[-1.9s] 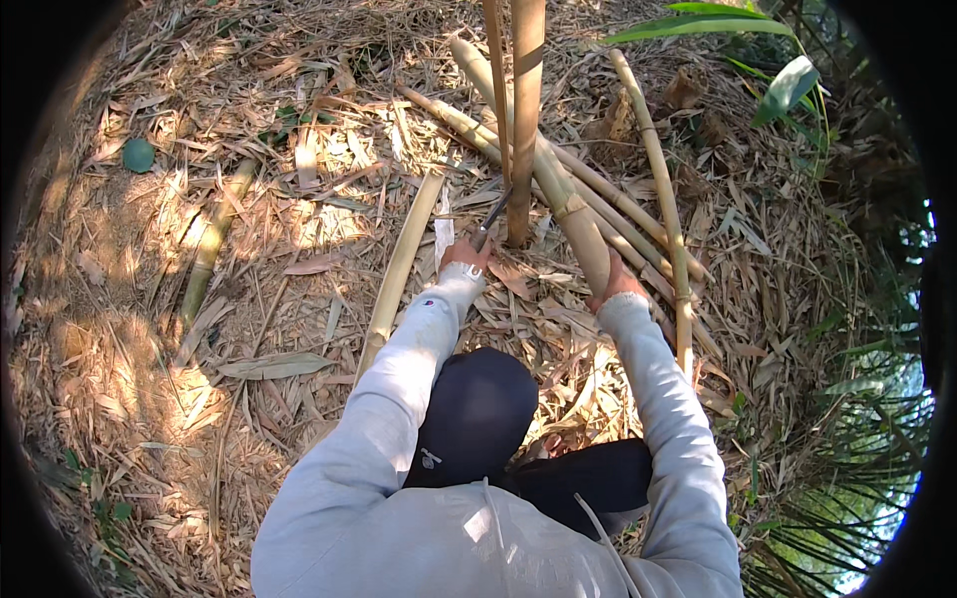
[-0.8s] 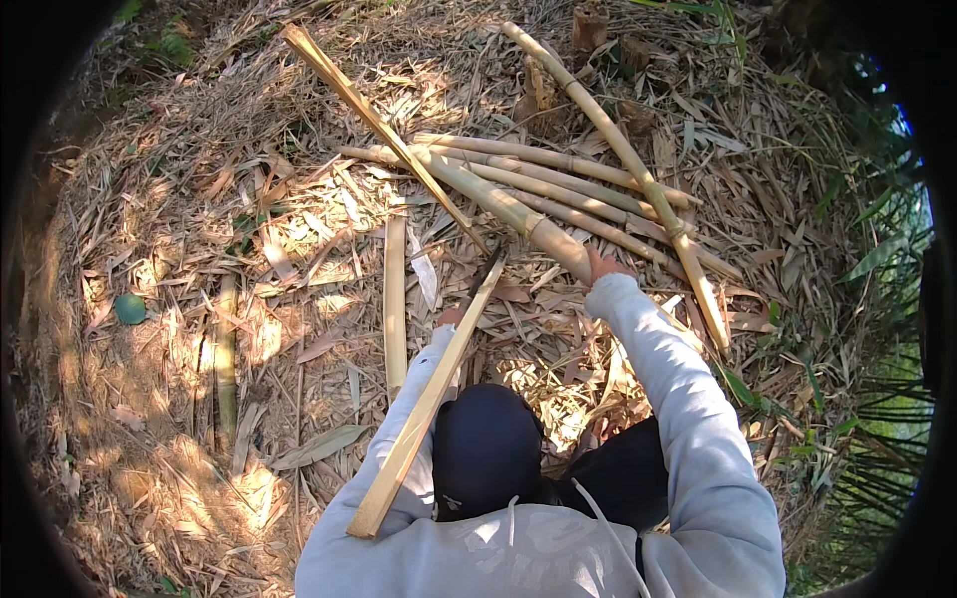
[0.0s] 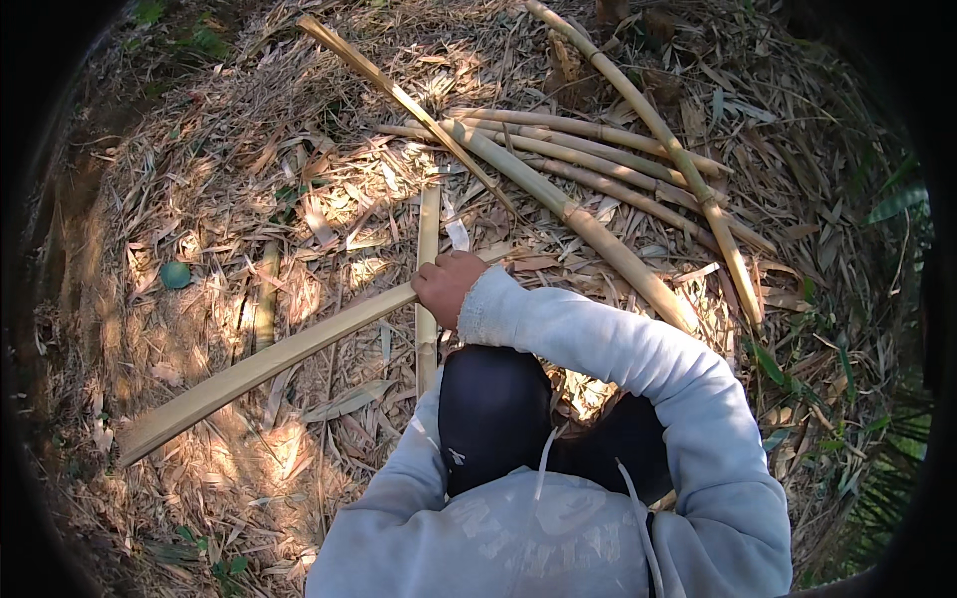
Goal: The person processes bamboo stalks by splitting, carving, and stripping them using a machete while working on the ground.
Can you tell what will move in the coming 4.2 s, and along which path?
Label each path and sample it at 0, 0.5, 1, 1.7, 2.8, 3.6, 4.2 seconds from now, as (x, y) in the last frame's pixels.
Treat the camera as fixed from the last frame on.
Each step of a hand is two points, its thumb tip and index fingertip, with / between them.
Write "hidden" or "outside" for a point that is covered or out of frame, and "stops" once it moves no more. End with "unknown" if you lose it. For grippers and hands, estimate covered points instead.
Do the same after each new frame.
machete: (508, 250) (511, 255) (516, 263) (602, 241) (642, 230) (582, 245) (564, 265)
split bamboo strip: (321, 335) (370, 339) stops
split bamboo strip: (416, 112) (416, 112) (416, 112) (417, 119) (307, 213) (350, 334) (363, 348)
left hand: (486, 353)/(478, 341) (461, 392)/(452, 391) (497, 304)/(488, 305) (457, 143)/(450, 139) (313, 224)/(295, 219) (374, 410)/(364, 421) (404, 376)/(388, 370)
right hand: (446, 296)/(435, 282) (318, 390)/(273, 335) (502, 281)/(507, 303) (586, 224)/(575, 222) (635, 214)/(625, 215) (587, 235)/(577, 238) (567, 252)/(557, 257)

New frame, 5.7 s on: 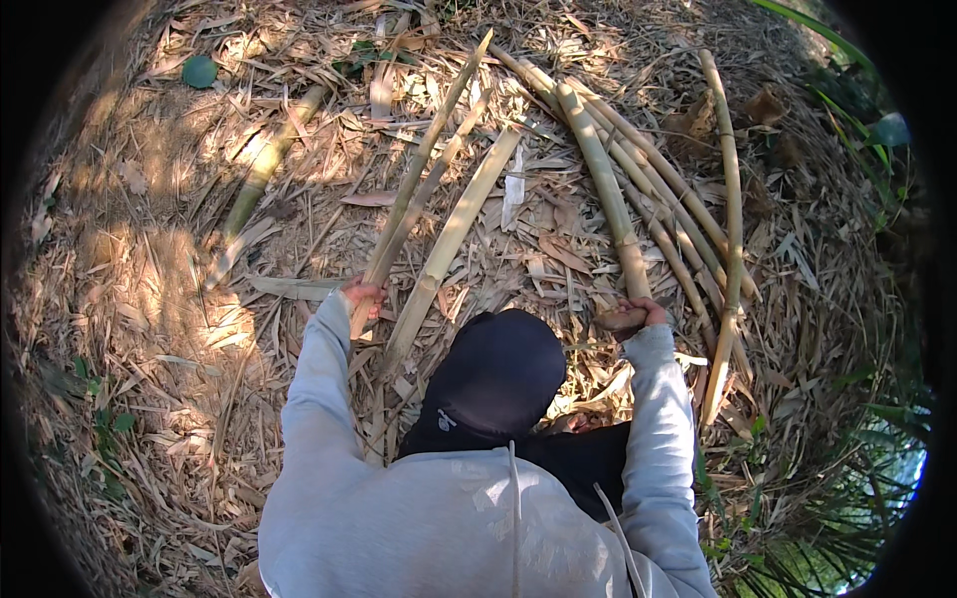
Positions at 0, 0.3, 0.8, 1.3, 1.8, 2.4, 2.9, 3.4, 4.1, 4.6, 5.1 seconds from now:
machete: (636, 315) (639, 315) (631, 321) (644, 320) (675, 328) (780, 362) (755, 457) (761, 424) (764, 337) hidden hidden
split bamboo strip: (407, 194) (409, 183) (419, 223) (431, 215) (449, 195) stops
wide bamboo half with jagged end: (441, 257) (441, 257) (441, 257) (441, 257) (476, 223) (579, 223) (613, 205) (648, 188) (715, 190) (741, 207) (750, 223)
left hand: (382, 290)/(383, 286) (385, 244)/(365, 224) (414, 342)/(389, 327) (393, 332)/(386, 325) (438, 310)/(431, 313) (677, 383)/(672, 371) (758, 479)/(757, 465) (771, 278)/(764, 246) unknown
right hand: (633, 298)/(626, 296) (638, 298)/(629, 297) (632, 306)/(622, 304) (647, 304)/(638, 304) (665, 310)/(654, 309) (751, 380)/(743, 376) (761, 454)/(756, 453) (749, 436)/(752, 425) (725, 380)/(719, 380) (881, 500)/(855, 492) unknown

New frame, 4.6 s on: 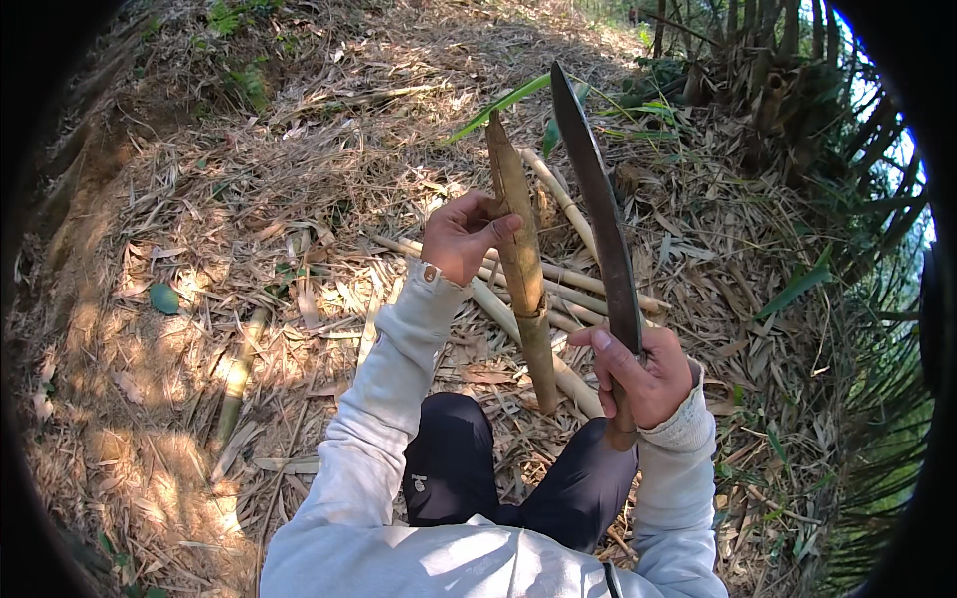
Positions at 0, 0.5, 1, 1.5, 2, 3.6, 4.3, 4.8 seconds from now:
machete: (607, 239) (596, 229) (611, 200) (594, 163) (563, 177) (506, 324) (489, 340) (447, 275)
wide bamboo half with jagged end: (522, 269) (535, 274) (535, 269) (543, 246) (544, 204) (561, 290) (571, 264) (520, 254)
left hand: (516, 220)/(511, 209) (533, 223)/(529, 212) (540, 216)/(536, 203) (542, 191)/(558, 167) (501, 175)/(513, 164) (473, 375)/(466, 352) (449, 411)/(454, 394) (418, 358)/(435, 339)
right hand: (600, 333)/(581, 354) (618, 302)/(590, 290) (632, 271)/(606, 258) (602, 219)/(572, 209) (555, 242)/(559, 213) (538, 391)/(559, 387) (557, 329)/(573, 325) (534, 359)/(545, 348)

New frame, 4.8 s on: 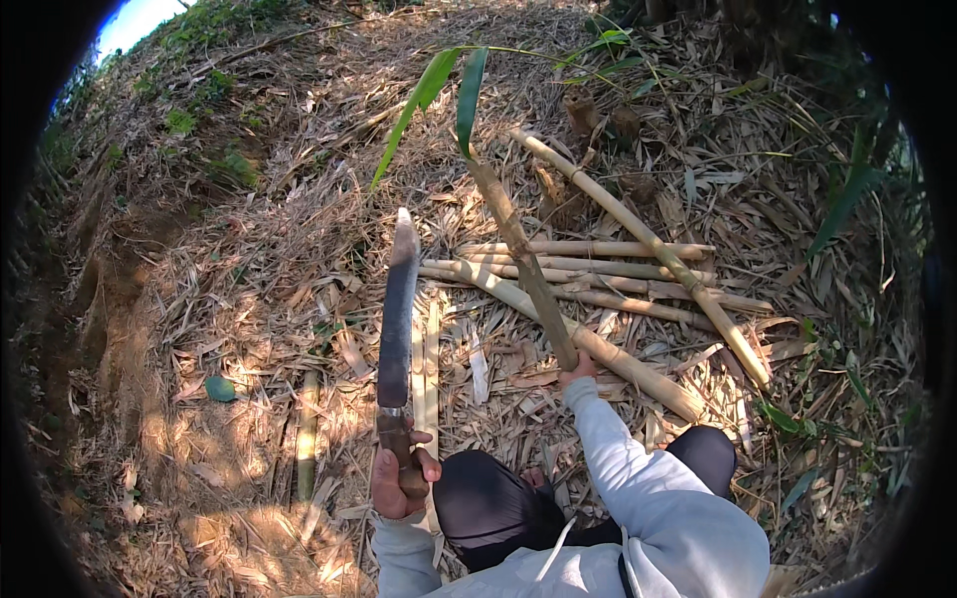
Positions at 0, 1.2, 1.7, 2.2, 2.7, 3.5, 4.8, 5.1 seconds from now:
machete: (395, 351) (213, 310) (206, 342) (249, 326) (367, 376) (231, 309) (347, 284) (350, 290)
wide bamboo half with jagged end: (523, 257) (440, 299) (427, 315) (456, 311) (492, 301) (506, 295) stops
left hand: (380, 451)/(404, 419) (211, 448)/(238, 433) (205, 467)/(226, 452) (235, 434)/(254, 439) (340, 462)/(335, 452) (198, 435)/(208, 413) (322, 399)/(309, 389) (344, 398)/(325, 386)
right hand: (563, 372)/(573, 357) (535, 391)/(539, 380) (524, 398)/(524, 385) (533, 402)/(536, 379) (539, 404)/(542, 382) (538, 405)/(550, 392) (543, 400)/(552, 386) (544, 396)/(552, 380)

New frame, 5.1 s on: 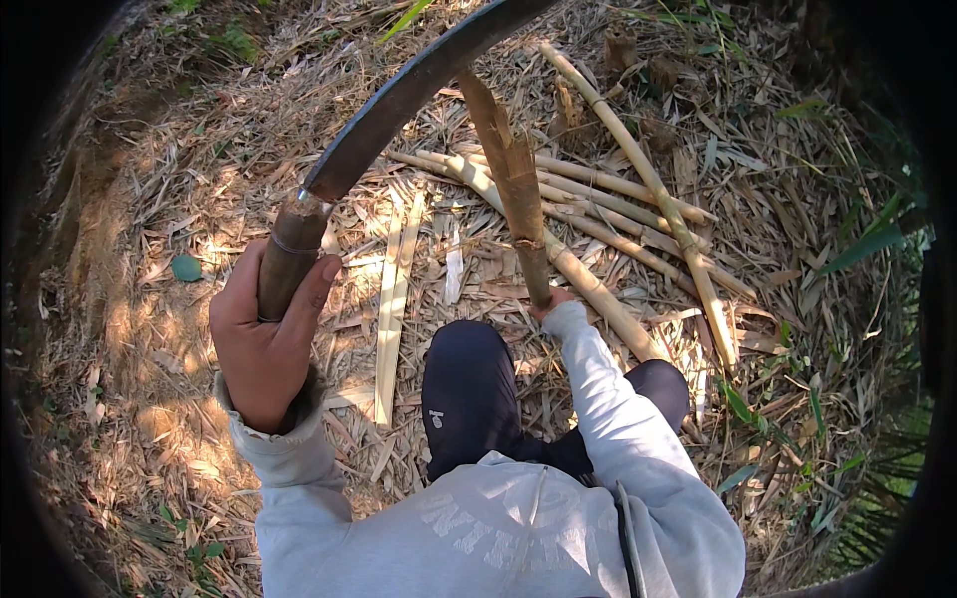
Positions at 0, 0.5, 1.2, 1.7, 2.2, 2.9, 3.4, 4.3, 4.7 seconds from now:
machete: (366, 135) (402, 137) (427, 199) (450, 211) (411, 204) (400, 201) (369, 220) (430, 120) (419, 134)
wide bamboo half with jagged end: (519, 202) (539, 214) (489, 226) (489, 226) (489, 226) (489, 226) (489, 226) (595, 174) (603, 174)
long slender bamboo pole: (661, 194) (661, 194) (661, 194) (661, 194) (661, 194) (661, 194) (657, 181) (653, 165) (638, 157)
left hand: (331, 265)/(310, 248) (331, 292)/(306, 274) (347, 336)/(307, 316) (373, 329)/(337, 313) (358, 314)/(344, 302) (347, 302)/(333, 295) (302, 332)/(303, 292) (387, 263)/(370, 286) (392, 290)/(379, 304)
right hand: (528, 310)/(539, 296) (542, 312)/(555, 281) unknown

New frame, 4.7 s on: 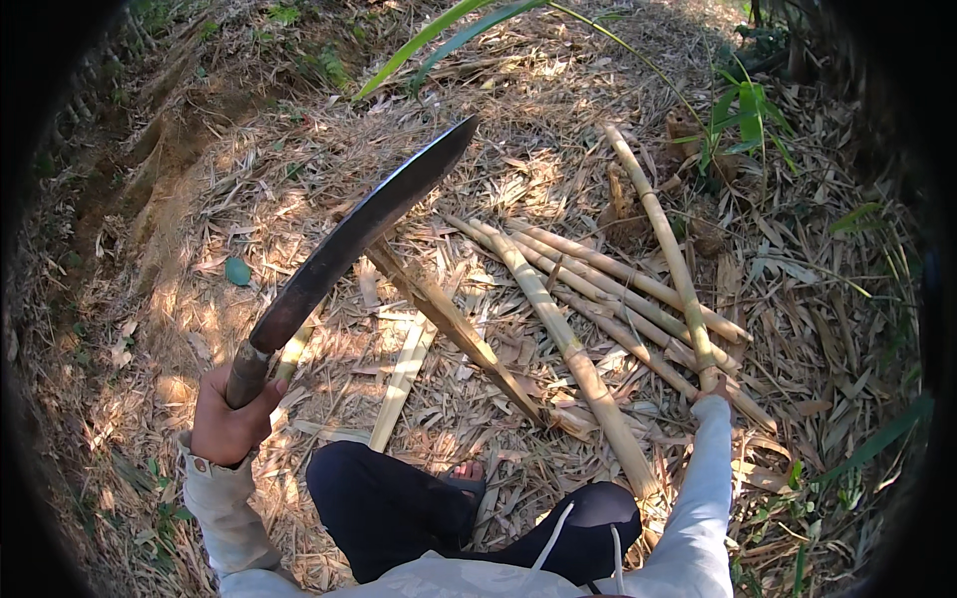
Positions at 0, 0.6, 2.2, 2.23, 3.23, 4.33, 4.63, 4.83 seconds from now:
machete: (336, 254) (279, 291) (272, 352) (270, 347) (343, 361) (367, 342) (373, 346) (376, 344)
wide bamboo half with jagged end: (456, 329) (317, 423) (289, 426) (287, 424) (359, 389) (373, 341) (379, 340) (385, 337)
long slender bamboo pole: (673, 257) (660, 223) (455, 306) (440, 310) (526, 351) (627, 162) (489, 298) (485, 305)
left hand: (284, 384)/(272, 391) (254, 387)/(243, 396) (263, 409)/(257, 415) (261, 408)/(256, 415) (334, 406)/(335, 411) (350, 385)/(340, 374) (354, 382)/(346, 370) (360, 382)/(354, 369)
right hand: (700, 397)/(721, 381) (657, 485)/(682, 462) outside outside (534, 589)/(576, 545) (526, 465)/(566, 447) (493, 475)/(518, 446) (477, 499)/(504, 471)

